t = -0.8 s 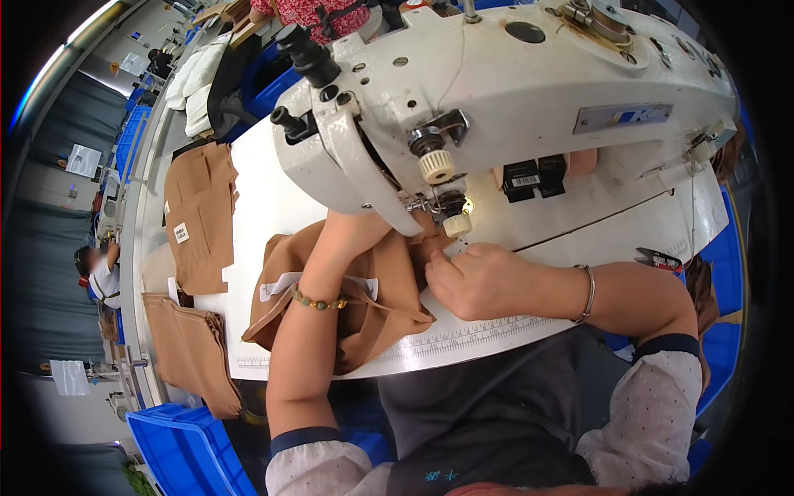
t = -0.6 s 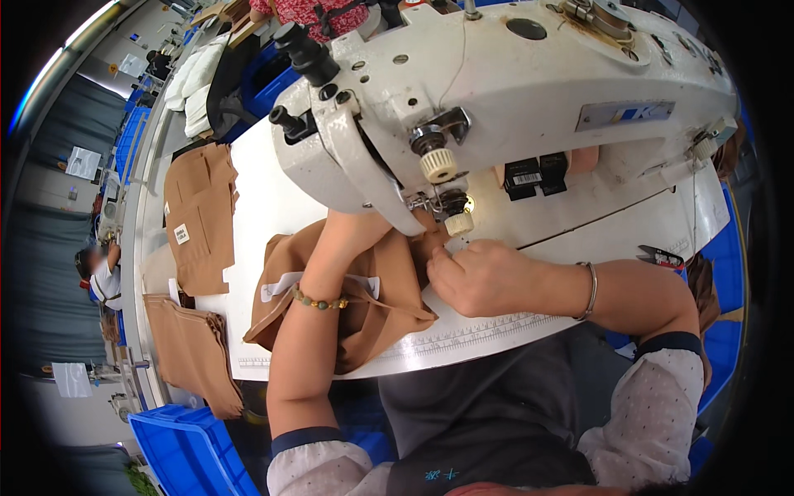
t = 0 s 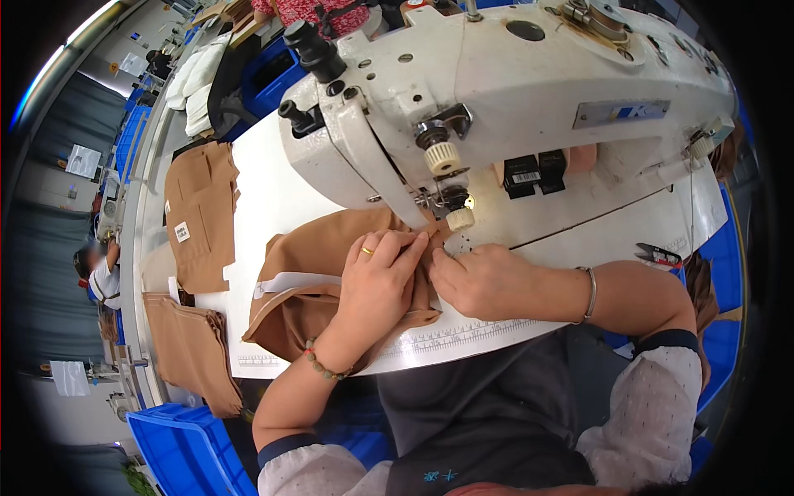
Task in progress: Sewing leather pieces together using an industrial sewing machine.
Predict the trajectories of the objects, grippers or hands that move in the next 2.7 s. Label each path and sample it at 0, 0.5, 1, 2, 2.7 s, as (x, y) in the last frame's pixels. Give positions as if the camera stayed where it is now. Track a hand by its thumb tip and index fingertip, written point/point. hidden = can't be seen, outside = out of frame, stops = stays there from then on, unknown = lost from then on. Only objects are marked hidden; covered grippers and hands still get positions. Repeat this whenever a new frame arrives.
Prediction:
brown fabric piece with white labels: (337, 283) (330, 267) (321, 249) (331, 306) (331, 332)
left hand: (410, 268)/(425, 236) (399, 243)/(420, 221) (390, 213)/(397, 206) (335, 288)/(341, 258) (224, 340)/(226, 328)
right hand: (451, 285)/(445, 267) (449, 270)/(443, 252) (445, 252)/(449, 244) (428, 305)/(427, 296) (472, 294)/(465, 286)

